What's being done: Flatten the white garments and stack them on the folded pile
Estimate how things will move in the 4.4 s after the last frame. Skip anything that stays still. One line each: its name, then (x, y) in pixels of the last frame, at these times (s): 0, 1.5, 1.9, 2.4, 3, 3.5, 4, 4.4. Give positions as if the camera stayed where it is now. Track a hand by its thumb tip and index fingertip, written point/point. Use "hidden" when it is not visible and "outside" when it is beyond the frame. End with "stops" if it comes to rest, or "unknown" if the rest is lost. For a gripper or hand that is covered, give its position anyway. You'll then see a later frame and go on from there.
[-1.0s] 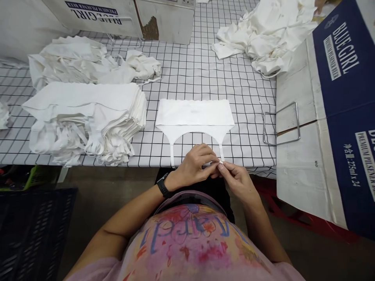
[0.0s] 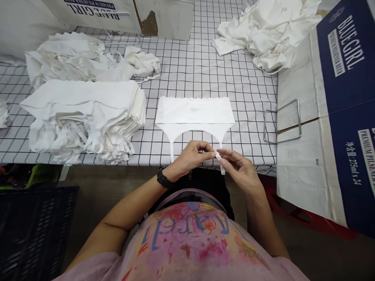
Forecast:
left hand: (220, 154)/(214, 157) (208, 125)/(210, 126) (208, 120)/(207, 126) (210, 119)/(207, 126) (209, 119)/(206, 128) stops
right hand: (221, 158)/(217, 151) (217, 125)/(218, 128) (214, 122)/(214, 126) (214, 118)/(213, 121) (213, 119)/(213, 123) (212, 119)/(213, 124) (208, 118)/(214, 126) (212, 131)/(216, 132)

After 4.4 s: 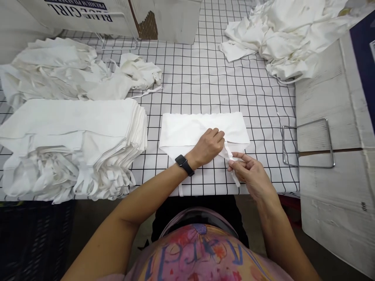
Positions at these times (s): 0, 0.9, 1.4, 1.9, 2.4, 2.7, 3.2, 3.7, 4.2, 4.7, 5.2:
white camisole with thin straps: (202, 129) (207, 141) (207, 150) (207, 161) (206, 161) (203, 157) (203, 144) (206, 136) (207, 133) (205, 132) (203, 132)
left hand: (219, 138)/(217, 146) (170, 181)/(186, 172) (169, 181)/(185, 169) (170, 181)/(186, 169) (181, 191)/(191, 184) (196, 204)/(196, 203) (186, 182)/(186, 188) (185, 147)/(188, 145) (187, 140)/(188, 142) (186, 140)/(188, 146) (186, 141)/(186, 152)
right hand: (229, 159)/(230, 155) (181, 204)/(180, 200) (197, 246)/(192, 240) outside/(207, 262) (207, 230)/(200, 223) (197, 206)/(192, 203) (186, 187)/(187, 186) (193, 155)/(196, 160) (193, 145)/(193, 150) (192, 141)/(193, 147) (190, 144)/(191, 149)

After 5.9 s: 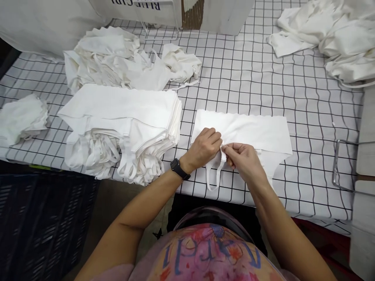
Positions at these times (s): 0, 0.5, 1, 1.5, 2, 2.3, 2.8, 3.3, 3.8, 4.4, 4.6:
white camisole with thin straps: (243, 134) (241, 138) (244, 141) (243, 142) (243, 137) (240, 137) (239, 137) (257, 134) (243, 171) (242, 174) (246, 177)
left hand: (218, 140)/(216, 148) (219, 157)/(227, 145) (217, 193)/(213, 191) (208, 190)/(205, 194) (241, 158)/(243, 139) (212, 134)/(203, 119) (202, 117)/(200, 106) (211, 104)/(209, 106) (188, 177)/(197, 181) (184, 189)/(192, 186) (186, 189)/(191, 186)
right hand: (220, 146)/(225, 157) (273, 179)/(270, 169) (276, 201)/(274, 201) (274, 202)/(273, 200) (247, 155)/(246, 138) (274, 144)/(275, 132) (279, 119)/(282, 122) (324, 114)/(328, 109) (300, 203)/(296, 202) (288, 210)/(289, 208) (287, 208)/(289, 206)

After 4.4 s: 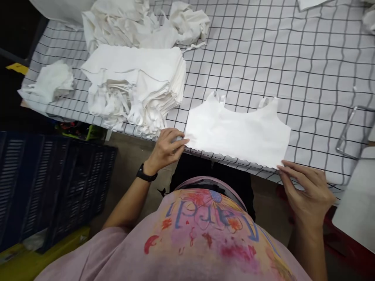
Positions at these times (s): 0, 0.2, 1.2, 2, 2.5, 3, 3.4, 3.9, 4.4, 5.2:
white camisole with thin straps: (237, 134) (240, 136) (258, 123) hidden hidden (87, 55) (105, 54) (110, 52) (95, 51) (61, 27)
left hand: (182, 145)/(190, 142) (184, 145)/(188, 142) (195, 118)/(189, 118) (68, 146)/(75, 143) outside (86, 46)/(88, 49) (96, 44)/(98, 47) (98, 48)/(96, 39) (105, 57)/(104, 51) (121, 49)/(129, 48)
right hand: (279, 171)/(279, 167) (278, 170)/(279, 165) (303, 141)/(305, 136) unknown

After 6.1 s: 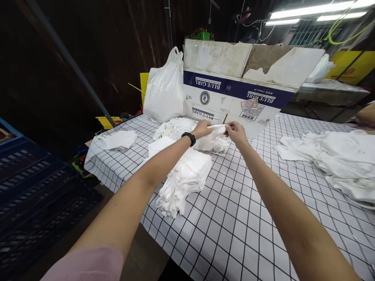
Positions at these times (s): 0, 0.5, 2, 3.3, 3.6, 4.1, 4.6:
white camisole with thin straps: (214, 137) (239, 134) (275, 190) (297, 194) (298, 198) (257, 243) (253, 239)
left hand: (212, 132)/(212, 132) (244, 115)/(241, 119) (315, 184)/(289, 162) (252, 202)/(259, 188) (227, 176)/(237, 170) (215, 229)/(214, 224) (218, 204)/(220, 205)
right hand: (224, 125)/(226, 127) (262, 130)/(266, 116) (334, 176)/(324, 166) outside/(362, 172) outside outside (292, 249)/(283, 228)

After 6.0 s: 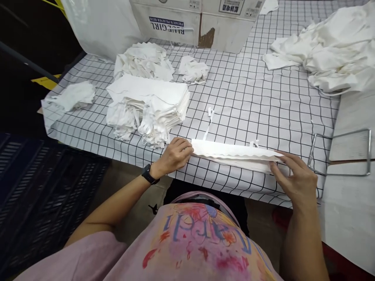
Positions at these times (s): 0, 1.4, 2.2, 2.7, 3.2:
white camisole with thin straps: (233, 155) (235, 142) (251, 116) (263, 91) (256, 111)
left hand: (189, 151)/(193, 153) (193, 123)/(196, 122) (186, 93)/(186, 92) (179, 66)/(167, 61) (173, 86)/(171, 80)
right hand: (272, 162)/(272, 157) (280, 136)/(285, 133) (314, 100)/(330, 104) outside outside/(373, 73)

